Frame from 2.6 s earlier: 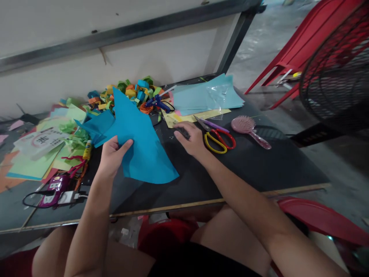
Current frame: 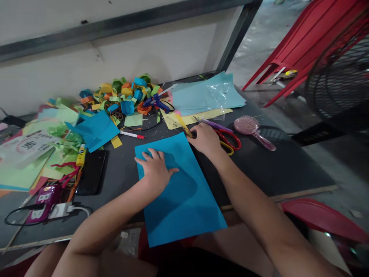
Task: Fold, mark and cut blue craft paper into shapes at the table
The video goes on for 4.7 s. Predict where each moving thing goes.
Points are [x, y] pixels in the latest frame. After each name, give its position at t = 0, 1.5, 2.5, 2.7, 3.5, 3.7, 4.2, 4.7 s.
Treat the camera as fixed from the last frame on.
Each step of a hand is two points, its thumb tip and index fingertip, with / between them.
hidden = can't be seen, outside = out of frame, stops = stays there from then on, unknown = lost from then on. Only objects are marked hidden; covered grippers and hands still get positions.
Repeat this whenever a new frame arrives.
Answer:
large blue paper sheet: [178, 189] [183, 194] [183, 194] [183, 194] [180, 190] [181, 192] [183, 190] [182, 189]
clear plastic ruler: [193, 135] [164, 151] [175, 139] [180, 135] [163, 146] [163, 147] [162, 147] [156, 152]
left hand: [177, 168]/[160, 151] [176, 160]/[173, 153] [186, 164]/[176, 143] [171, 155]/[169, 141] [161, 156]/[159, 147] [158, 157]/[157, 148] [156, 155]/[152, 149] [152, 158]/[151, 152]
right hand: [188, 135]/[189, 132] [170, 146]/[169, 142] [171, 140]/[178, 139] [172, 139]/[175, 142] [170, 147]/[168, 139] [169, 149]/[168, 136] [166, 149]/[164, 131] [177, 138]/[170, 124]

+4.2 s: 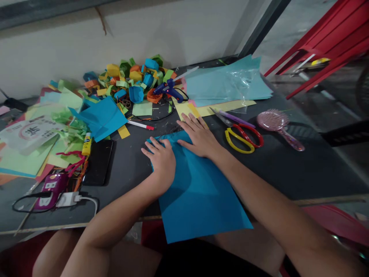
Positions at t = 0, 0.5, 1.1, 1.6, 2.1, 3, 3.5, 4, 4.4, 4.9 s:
large blue paper sheet: [194, 186] [192, 185] [195, 183] [195, 183] [195, 183] [195, 183] [187, 189] [185, 186] stops
clear plastic ruler: [172, 139] [165, 144] [173, 139] [174, 139] [174, 139] [175, 137] [172, 142] stops
left hand: [165, 148]/[161, 140] [161, 150]/[159, 144] [174, 148]/[172, 138] [174, 148]/[171, 136] [175, 147]/[171, 136] [199, 159]/[198, 148] [207, 182]/[205, 161] [200, 158]/[197, 157] [186, 148]/[183, 149] [181, 148]/[173, 139]
right hand: [176, 141]/[175, 121] [189, 130]/[182, 114] [180, 138]/[177, 134] [181, 135]/[177, 132] [182, 134]/[177, 132] [184, 138]/[180, 127] [187, 143]/[182, 130] [184, 140]/[181, 132] [186, 140]/[182, 135] [187, 140]/[182, 135]

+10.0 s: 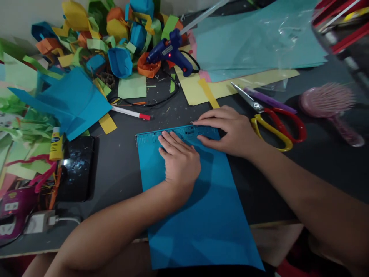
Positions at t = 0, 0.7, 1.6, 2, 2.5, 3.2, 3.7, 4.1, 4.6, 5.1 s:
white marker with red end: [130, 113] [130, 113] [123, 112] [142, 64] [138, 62] [210, 105] [207, 99] [204, 98] stops
left hand: [186, 145]/[173, 133] [186, 145]/[173, 132] [182, 150]/[177, 133] [180, 146]/[172, 131] [179, 146]/[171, 131] stops
right hand: [199, 134]/[192, 126] [199, 135]/[192, 125] [133, 120]/[129, 112] [146, 76]/[157, 91] [144, 76]/[147, 89] [180, 111]/[191, 114] [184, 112]/[192, 116] [181, 113]/[193, 114] stops

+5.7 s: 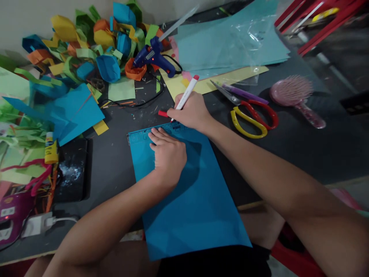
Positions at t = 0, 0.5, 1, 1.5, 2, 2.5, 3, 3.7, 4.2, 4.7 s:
large blue paper sheet: [182, 188] [182, 188] [182, 188] [182, 188] [182, 188] [192, 186] [183, 178] stops
clear plastic ruler: [161, 132] [161, 132] [161, 132] [164, 133] [170, 169] [171, 160] [176, 165] [177, 151] [176, 146] [177, 145]
white marker with red end: [186, 96] [185, 97] [206, 88] [212, 85] [211, 88] [192, 148] [194, 124] [194, 119] [196, 117] [196, 117]
left hand: [167, 144]/[163, 129] [167, 143]/[164, 128] [169, 141]/[163, 129] [175, 147]/[160, 137] [169, 159]/[170, 146] [172, 161]/[161, 138] [177, 165]/[169, 132] [174, 154]/[166, 118] stops
right hand: [168, 112]/[178, 111] [167, 112]/[177, 109] [176, 95]/[183, 101] [186, 81]/[195, 93] [186, 83]/[184, 99] [179, 150]/[175, 140] [177, 127]/[187, 120] [177, 118]/[189, 114] stops

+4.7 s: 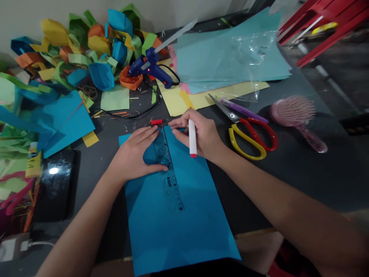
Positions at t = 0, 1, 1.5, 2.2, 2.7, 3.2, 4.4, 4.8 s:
large blue paper sheet: [175, 200] [177, 228] [180, 196] [187, 164] [187, 162] [191, 157] [188, 155] [188, 155]
clear plastic ruler: [169, 168] [142, 200] [154, 178] [161, 171] [160, 171] [160, 159] [159, 157] [159, 157]
white marker with red end: [192, 136] [147, 185] [176, 195] [197, 176] [203, 179] [199, 172] [202, 169] [202, 169]
left hand: [168, 171]/[163, 132] [99, 181]/[101, 168] [154, 204]/[143, 175] [153, 206]/[153, 189] [141, 207]/[141, 191] [143, 197]/[137, 178] [139, 191]/[138, 174] [139, 191]/[139, 174]
right hand: [172, 133]/[184, 130] [141, 198]/[129, 176] [165, 194]/[168, 177] [186, 167]/[180, 163] [193, 165]/[185, 166] [195, 162]/[192, 167] [186, 161]/[192, 163] [187, 161]/[192, 164]

